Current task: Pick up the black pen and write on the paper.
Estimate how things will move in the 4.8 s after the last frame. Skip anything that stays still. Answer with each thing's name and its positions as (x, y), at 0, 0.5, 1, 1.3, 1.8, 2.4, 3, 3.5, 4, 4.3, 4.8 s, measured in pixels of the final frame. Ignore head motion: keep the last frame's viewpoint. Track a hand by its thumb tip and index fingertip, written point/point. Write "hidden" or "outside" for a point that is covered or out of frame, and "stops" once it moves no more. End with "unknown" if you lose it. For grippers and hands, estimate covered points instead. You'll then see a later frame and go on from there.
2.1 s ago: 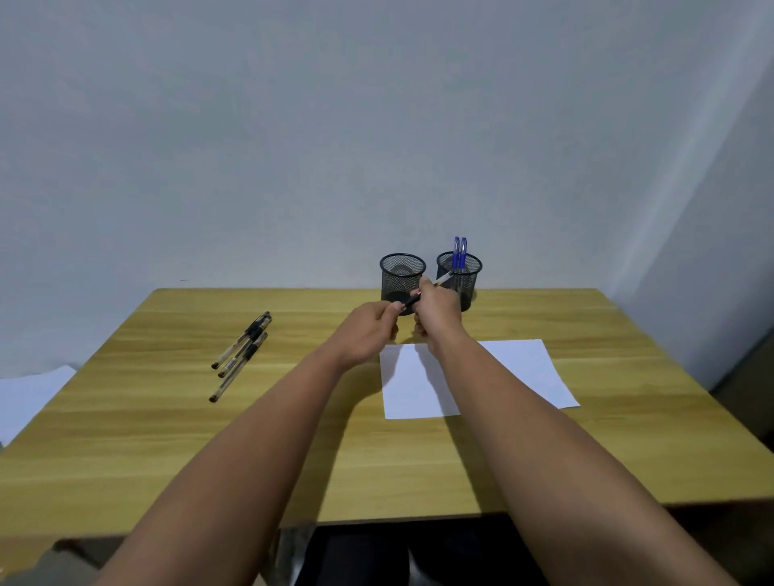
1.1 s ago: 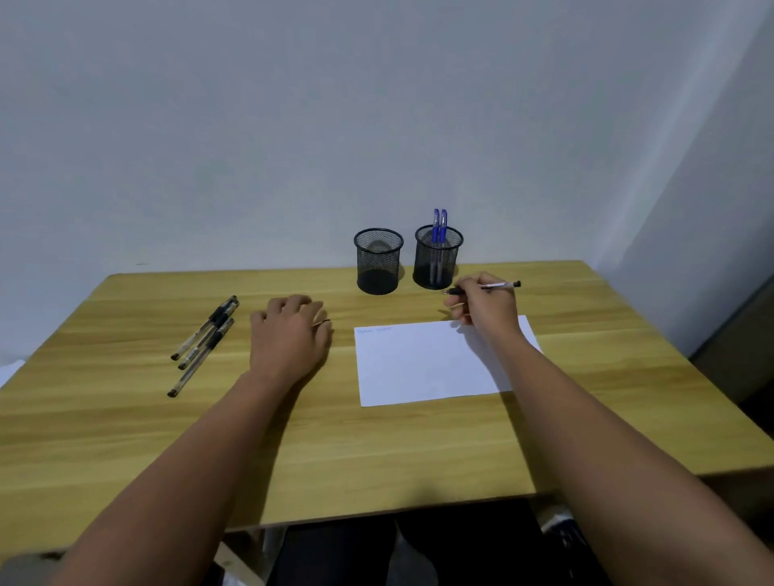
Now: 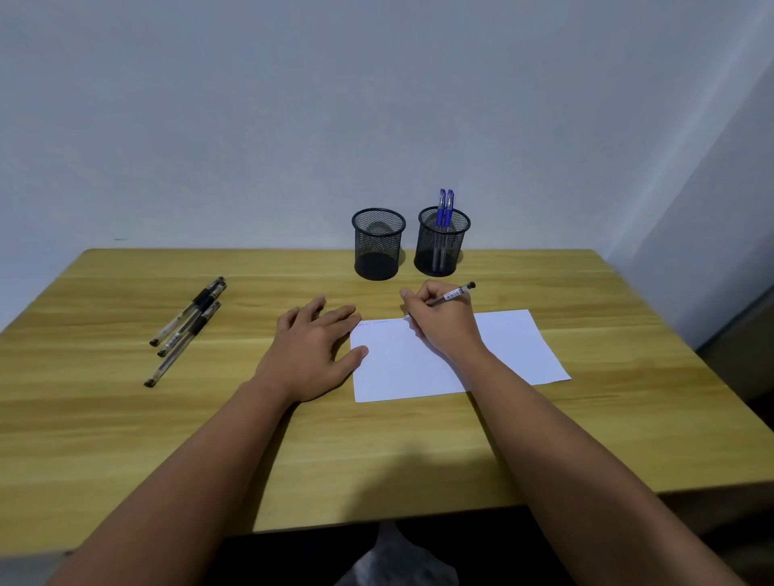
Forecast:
black gel pen: (440, 300) (436, 301) (433, 302) (438, 300) (435, 301) (440, 298) (436, 299) (438, 299) (440, 299) (442, 296) (456, 291)
right hand: (404, 291)/(416, 315) (398, 298)/(413, 318) (397, 301)/(412, 321) (404, 296)/(417, 319) (406, 298)/(418, 319) (409, 295)/(422, 318) (409, 300)/(419, 320) (411, 296)/(421, 317) (414, 300)/(424, 318) (418, 299)/(431, 318) (428, 294)/(438, 311)

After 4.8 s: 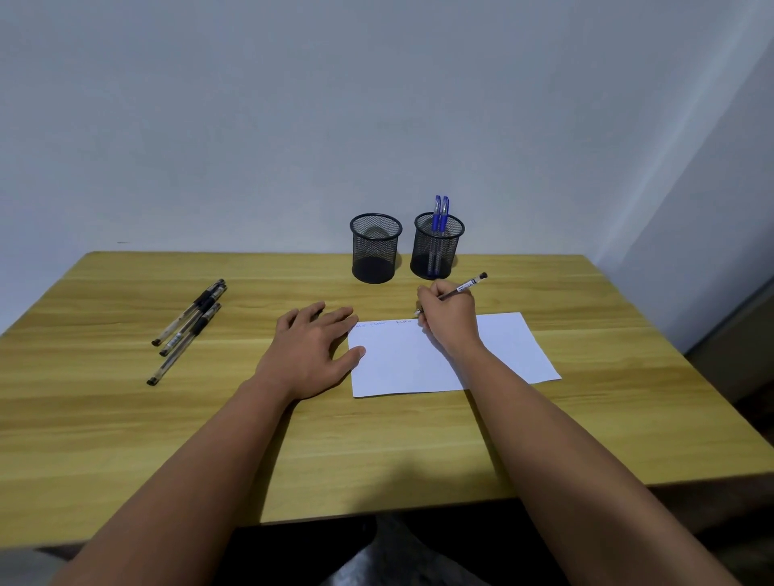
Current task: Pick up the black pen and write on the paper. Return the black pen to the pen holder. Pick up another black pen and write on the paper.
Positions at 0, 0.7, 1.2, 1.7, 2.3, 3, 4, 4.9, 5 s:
black gel pen: (451, 294) (416, 278) (393, 290) (407, 282) (398, 285) (401, 285) (373, 230) stops
black gel pen: (185, 344) (185, 344) (185, 344) (185, 344) (185, 344) (185, 344) (185, 344) (236, 345) (245, 342)
clear pen cap with black clip: hidden (315, 315) (326, 295) (359, 284) (358, 259) (383, 247) (370, 206) stops
left hand: (359, 347)/(357, 316) (313, 317)/(312, 313) (322, 296)/(331, 289) (353, 287)/(360, 279) (347, 244)/(354, 247) (377, 230)/(381, 237) (386, 255)/(354, 222) (218, 327)/(229, 315) (225, 323)/(233, 312)
right hand: (423, 296)/(433, 312) (381, 266)/(382, 288) (374, 278)/(374, 293) (384, 269)/(392, 282) (391, 290)/(388, 288) (398, 283)/(396, 278) (375, 206)/(378, 204) (229, 329)/(241, 335) (226, 335)/(243, 337)

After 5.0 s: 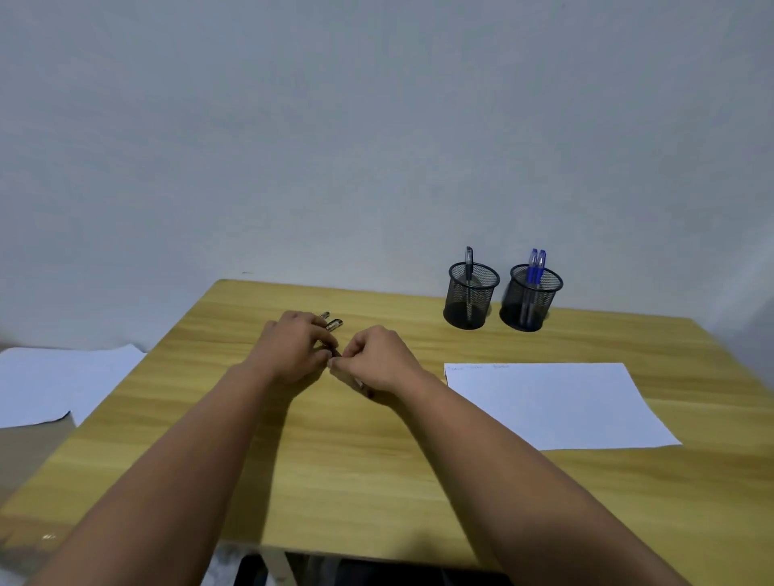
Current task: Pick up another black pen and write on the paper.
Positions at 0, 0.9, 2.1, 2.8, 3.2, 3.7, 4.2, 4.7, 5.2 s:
black gel pen: (348, 373) (488, 284) (560, 380) (558, 354) (554, 357) (552, 356) (557, 354) (562, 354) (551, 354)
clear pen cap with black clip: hidden (450, 309) (400, 350) stops
left hand: (332, 353)/(338, 344) (457, 314)/(447, 339) (470, 401)/(461, 376) (460, 393)/(458, 369) (460, 394)/(457, 368) (459, 395)/(451, 368) stops
right hand: (335, 366)/(347, 369) (478, 294)/(473, 299) (540, 374)/(541, 361) (517, 338)/(527, 366) (522, 349)/(529, 373) (520, 350)/(530, 374) (524, 348)/(533, 373) (521, 339)/(530, 367) (513, 352)/(526, 373)

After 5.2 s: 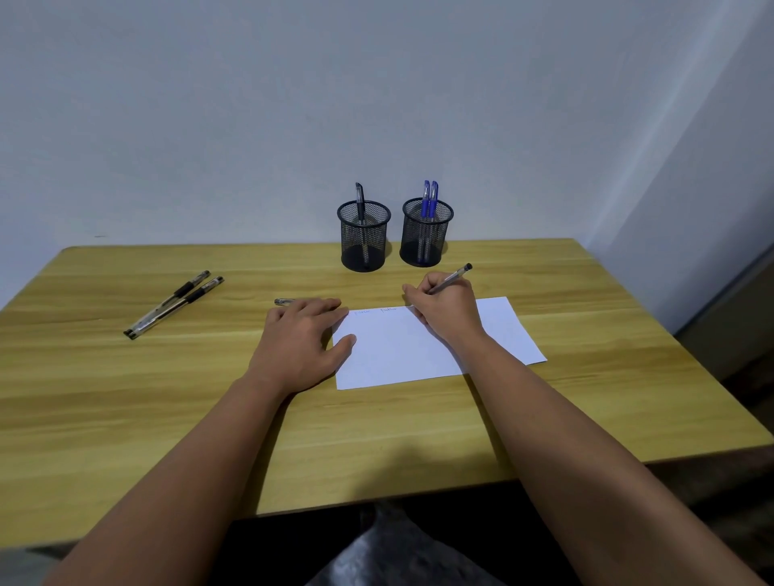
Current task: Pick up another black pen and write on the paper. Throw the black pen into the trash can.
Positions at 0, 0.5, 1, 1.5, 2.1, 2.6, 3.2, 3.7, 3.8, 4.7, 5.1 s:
black gel pen: (440, 285) (440, 284) (441, 284) (442, 283) (453, 280) (432, 265) (384, 269) (413, 257) (413, 258) (588, 304) outside
clear pen cap with black clip: (288, 301) (288, 301) (288, 301) (288, 301) (288, 301) (295, 302) (325, 278) (363, 258) (367, 256) (567, 280) outside
left hand: (350, 337)/(346, 311) (350, 337)/(345, 311) (350, 337)/(345, 312) (351, 337)/(346, 312) (349, 338)/(346, 312) (294, 308)/(299, 288) (312, 281)/(322, 280) (354, 256)/(351, 250) (359, 249)/(358, 248) (556, 304)/(533, 287) (692, 407)/(648, 363)
right hand: (408, 289)/(420, 307) (413, 289)/(424, 307) (416, 287)/(428, 306) (423, 291)/(436, 305) (427, 290)/(438, 301) (393, 263)/(400, 276) (371, 267)/(370, 273) (398, 258)/(400, 258) (414, 255)/(407, 256) (588, 307)/(587, 313) outside

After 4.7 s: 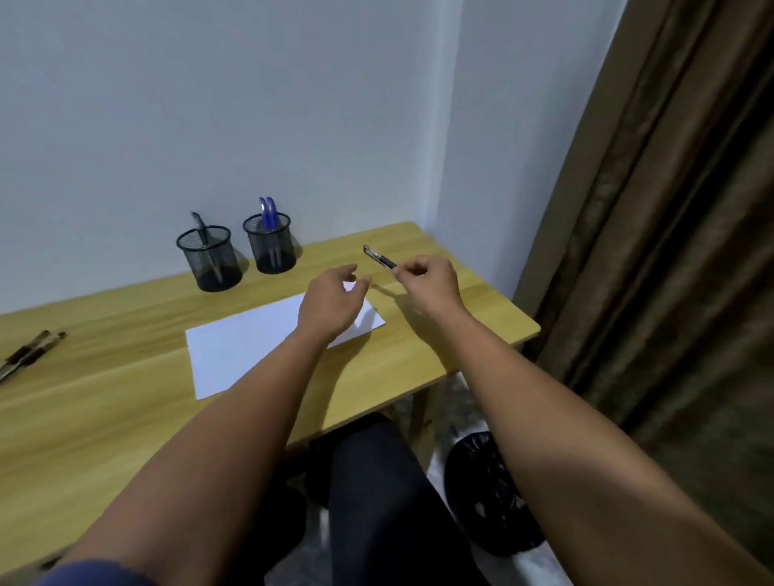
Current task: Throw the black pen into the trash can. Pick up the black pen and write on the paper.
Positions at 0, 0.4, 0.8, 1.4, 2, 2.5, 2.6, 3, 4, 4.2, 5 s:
black gel pen: (394, 267) (570, 312) (554, 440) hidden hidden hidden hidden hidden hidden hidden hidden
black gel pen: (24, 362) (24, 362) (24, 362) (24, 362) (24, 362) (24, 362) (19, 349) (50, 356) (179, 245) (182, 248) (302, 259)
black gel pen: (14, 358) (14, 358) (14, 358) (14, 358) (14, 358) (3, 359) (1, 359) outside (1, 360) stops
clear pen cap with black clip: (371, 253) (558, 293) (543, 424) hidden hidden hidden hidden hidden hidden hidden hidden
clear pen cap with black clip: hidden hidden hidden hidden hidden hidden hidden hidden (167, 273) (169, 276) (146, 334)
left hand: (366, 273)/(355, 265) (483, 323)/(461, 302) (485, 327)/(462, 299) (479, 327)/(453, 327) (193, 296)/(183, 280) (29, 357)/(32, 356) (30, 360)/(32, 359) (47, 359)/(47, 354) (151, 274)/(156, 308) (152, 273)/(160, 307) (148, 339)/(132, 329)
right hand: (397, 269)/(395, 274) (567, 328)/(559, 324) (551, 437)/(556, 433) (587, 350)/(575, 347) (281, 267)/(280, 277) (66, 325)/(57, 322) (54, 340)/(43, 343) (122, 343)/(110, 344) (176, 249)/(181, 263) (192, 246)/(184, 263) (290, 262)/(288, 270)

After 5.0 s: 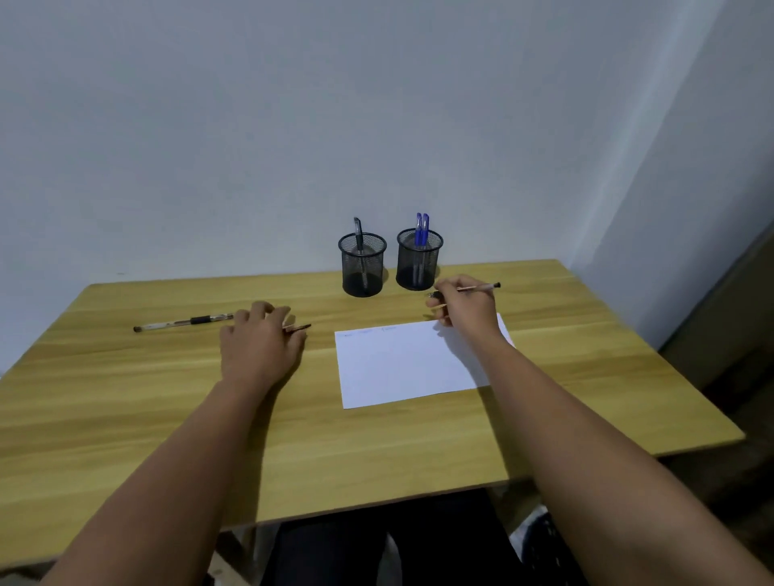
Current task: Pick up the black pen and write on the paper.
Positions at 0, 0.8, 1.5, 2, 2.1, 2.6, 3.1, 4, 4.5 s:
black gel pen: (466, 289) (464, 307) (449, 309) (453, 307) (452, 309) (453, 308) stops
left hand: (300, 332)/(286, 319) (363, 364)/(353, 335) stops
right hand: (441, 285)/(437, 293) (429, 298)/(443, 323) (414, 312)/(431, 329) (420, 310)/(433, 327) (422, 310)/(435, 329) (425, 312)/(436, 330) (429, 311)/(446, 328) (438, 310)/(450, 326) (436, 311)/(448, 328)

